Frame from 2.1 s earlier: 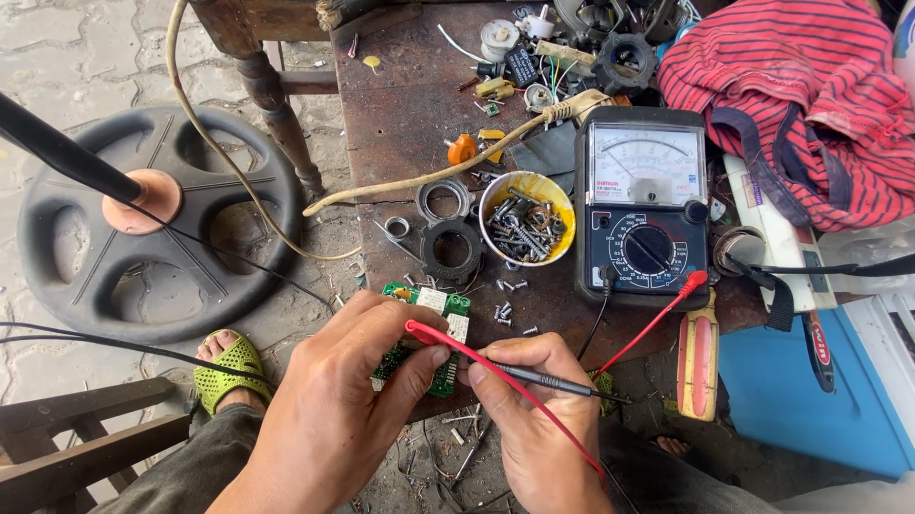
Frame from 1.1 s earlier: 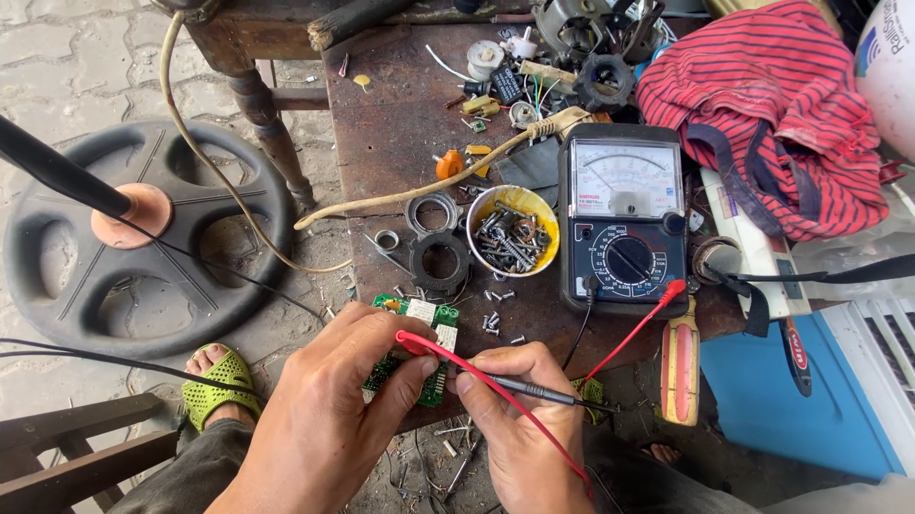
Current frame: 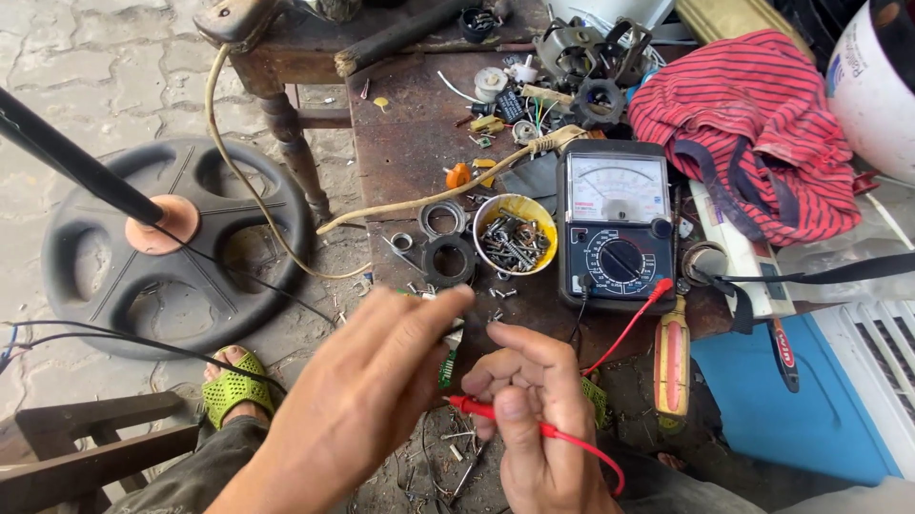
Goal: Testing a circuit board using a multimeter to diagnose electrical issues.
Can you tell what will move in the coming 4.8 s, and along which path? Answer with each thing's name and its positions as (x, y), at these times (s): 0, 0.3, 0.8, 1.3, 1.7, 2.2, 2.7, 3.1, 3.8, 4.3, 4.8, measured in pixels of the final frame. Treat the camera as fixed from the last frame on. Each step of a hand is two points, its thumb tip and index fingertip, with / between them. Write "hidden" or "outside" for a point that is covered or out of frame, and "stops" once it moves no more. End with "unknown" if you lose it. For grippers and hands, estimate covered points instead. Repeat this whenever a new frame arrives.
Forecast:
red multimeter probe: (500, 415) (516, 388) (517, 381) (520, 381) (517, 381) (517, 382) (518, 384) (518, 383) (514, 403) (515, 386) (405, 366)
black multimeter probe: (453, 339) (428, 327) (429, 330) (432, 333) (434, 332) (433, 331) (434, 330) (434, 329) (518, 388) (502, 396) (524, 380)
left hand: (443, 347)/(459, 295) (439, 350)/(431, 342) (438, 347)/(434, 337) (443, 347)/(436, 343) (446, 348)/(438, 343) (445, 349)/(436, 345) (446, 350)/(440, 342) (447, 348)/(440, 344) (454, 385)/(491, 339) (468, 387)/(479, 366) (440, 349)/(439, 337)
right hand: (511, 397)/(496, 335) (479, 392)/(503, 374) (489, 373)/(504, 369) (488, 370)/(503, 369) (487, 370)/(503, 370) (486, 371)/(504, 369) (487, 371)/(503, 373) (486, 370)/(503, 373) (481, 427)/(491, 385) (464, 414)/(501, 365) (550, 402)/(530, 368)

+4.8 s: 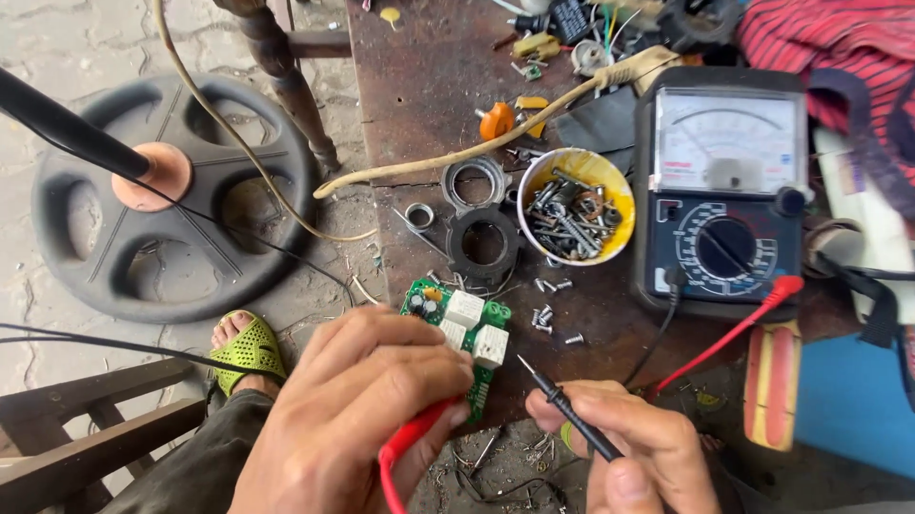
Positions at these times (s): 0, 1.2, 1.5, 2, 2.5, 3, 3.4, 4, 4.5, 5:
green circuit board with white relays: (450, 347) (450, 347) (450, 347) (450, 347) (450, 347) (450, 347) (450, 347) (450, 347) (441, 349) (440, 375)
red multimeter probe: (416, 428) (478, 368) (480, 366) (478, 372) (486, 364) (493, 357) (412, 353) (411, 393) (410, 431) (412, 422)
black multimeter probe: (583, 425) (540, 415) (541, 415) (531, 411) (541, 400) (551, 390) (545, 403) (566, 391) (584, 372) (597, 399)
left hand: (469, 403)/(467, 381) (487, 394)/(492, 372) (491, 389)/(493, 369) (474, 384)/(497, 386) (440, 378)/(430, 379) (481, 375)/(501, 372) (430, 370)/(432, 363) (404, 400)/(425, 398) (417, 394)/(432, 425) (422, 405)/(427, 373)
right hand: (625, 468)/(589, 405) (520, 424)/(555, 408) (520, 425)/(554, 406) (516, 415)/(551, 410) unknown

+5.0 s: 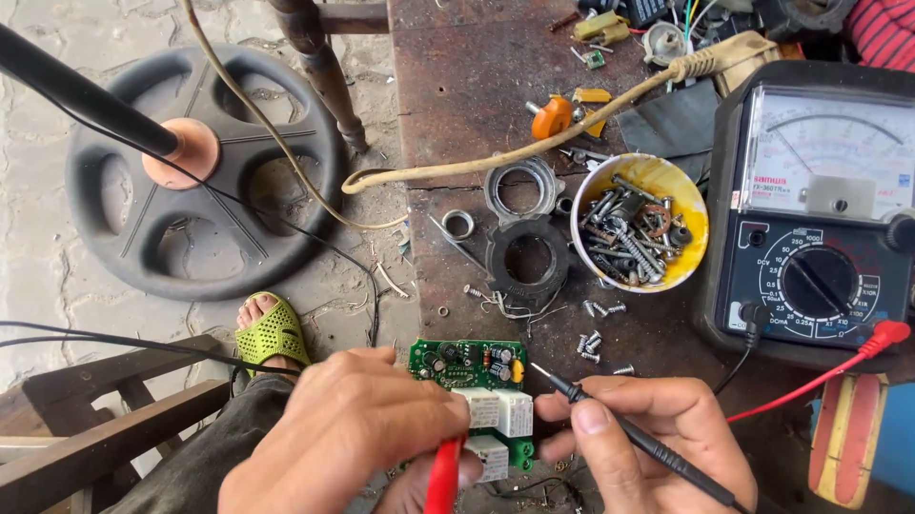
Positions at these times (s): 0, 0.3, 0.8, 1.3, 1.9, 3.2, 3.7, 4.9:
green circuit board with white relays: (473, 407) (483, 395) (476, 401) (487, 399) (480, 403) (483, 408) (491, 399) (486, 400)
red multimeter probe: (445, 474) (449, 446) (392, 442) (378, 442) (413, 432) (429, 432) (430, 433) (453, 419)
black multimeter probe: (650, 445) (627, 449) (633, 437) (675, 428) (662, 423) (650, 429) (646, 429) (643, 433)
left hand: (456, 454)/(462, 415) (496, 411)/(495, 399) (464, 418)/(440, 402) (459, 422)/(428, 399) (482, 411)/(472, 396) (489, 407)/(489, 399) (492, 398)/(495, 396) (505, 400)/(502, 389)
right hand: (586, 401)/(595, 401) (565, 412)/(578, 419) (583, 415)/(585, 430) (663, 424)/(635, 413) (615, 403)/(633, 395) (605, 406)/(629, 398) (594, 408)/(608, 400) (594, 410)/(608, 403)

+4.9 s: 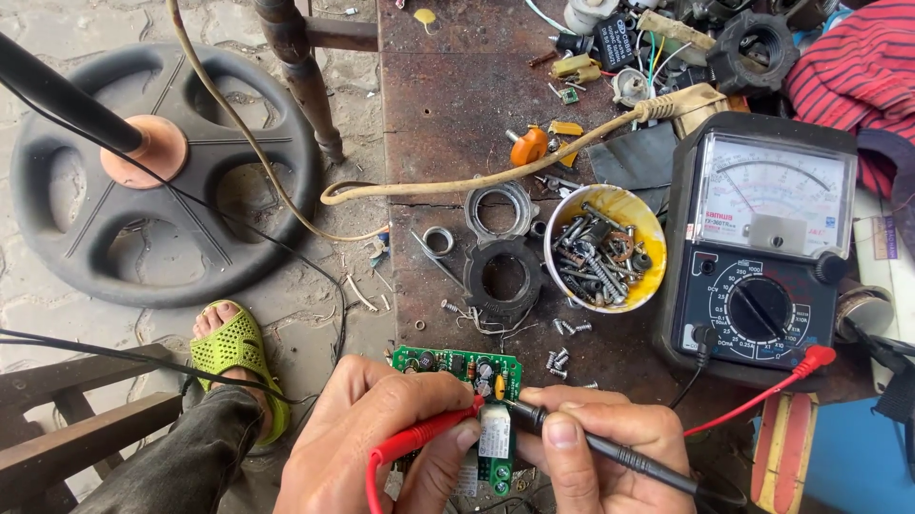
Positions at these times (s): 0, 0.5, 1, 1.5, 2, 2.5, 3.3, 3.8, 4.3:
green circuit board with white relays: (457, 414) (462, 410) (461, 415) (464, 415) (464, 416) (471, 414) outside outside (474, 436)
red multimeter probe: (426, 431) (432, 445) (435, 458) (436, 456) (428, 459) (452, 482) outside (640, 416) (610, 383)
black multimeter probe: (603, 447) (601, 450) (598, 460) (602, 456) (614, 448) (655, 449) (675, 513) (495, 366) (434, 385)
left hand: (478, 413)/(474, 403) (485, 415)/(478, 410) (494, 422)/(484, 413) (491, 427)/(482, 412) (491, 432)/(484, 416) (500, 431)/(480, 424) outside/(626, 408) (508, 407)/(489, 372) (473, 401)/(475, 370)
right hand: (559, 425)/(572, 417) (551, 421)/(566, 420) (547, 425)/(565, 423) (555, 424)/(569, 423) (569, 422)/(580, 418) (596, 424)/(620, 395) (596, 509)/(604, 417) (650, 397)/(588, 377) (577, 374)/(573, 362)

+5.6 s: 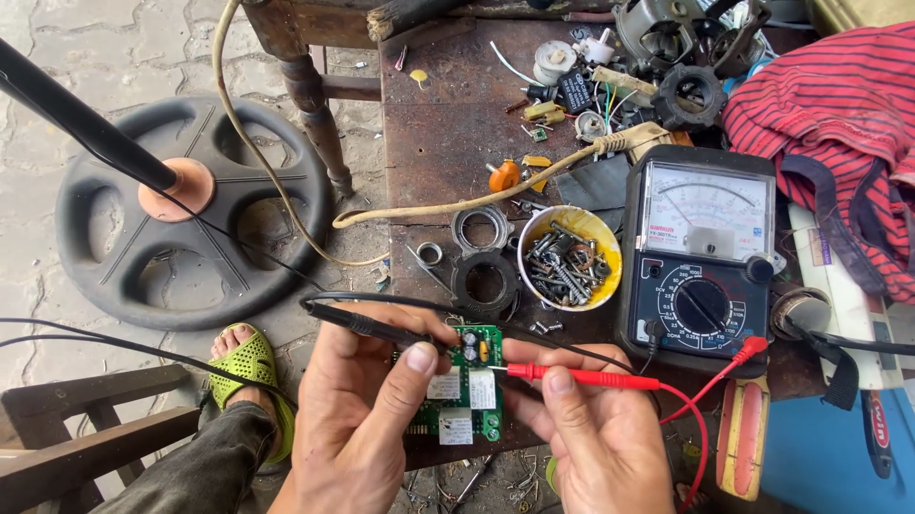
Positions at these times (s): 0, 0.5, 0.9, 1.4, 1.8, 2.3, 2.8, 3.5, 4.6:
red multimeter probe: (580, 377) (583, 382) (581, 391) (583, 412) (582, 413) (579, 417) (582, 426) (578, 427) (572, 418)
black multimeter probe: (375, 328) (419, 374) (426, 397) (430, 409) (438, 419) (442, 417) (424, 414) (427, 419) (430, 411)
left hand: (427, 354)/(422, 332) (451, 384)/(447, 366) (462, 389)/(458, 374) (470, 405)/(470, 385) (479, 402)/(471, 389) (477, 406)/(477, 388) (470, 397)/(471, 388) stops
right hand: (553, 374)/(546, 363) (549, 374)/(548, 364) (542, 380)/(553, 373) (541, 398)/(553, 389) (541, 403)/(552, 392) (537, 399)/(547, 392) (538, 410)/(549, 398) (533, 414)/(545, 399) (527, 399)/(530, 393)

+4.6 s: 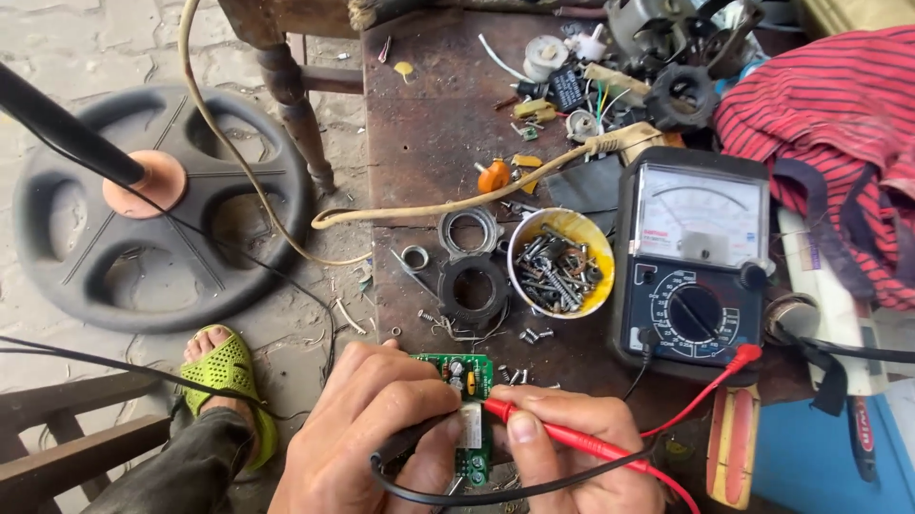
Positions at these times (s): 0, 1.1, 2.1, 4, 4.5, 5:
green circuit board with white relays: (448, 413) (445, 397) (452, 394) (604, 489) (589, 469) (580, 464)
red multimeter probe: (565, 435) (568, 399) (657, 381) hidden outside outside
black multimeter probe: (415, 435) (407, 387) (575, 463) hidden (732, 496) (711, 479)
left hand: (453, 422)/(456, 409) (429, 413)/(417, 384) (448, 408)/(406, 354) outside/(534, 412) outside/(524, 410) outside/(528, 410)
right hand: (518, 416)/(521, 409) (531, 386)/(519, 378) (611, 352)/(576, 398) unknown

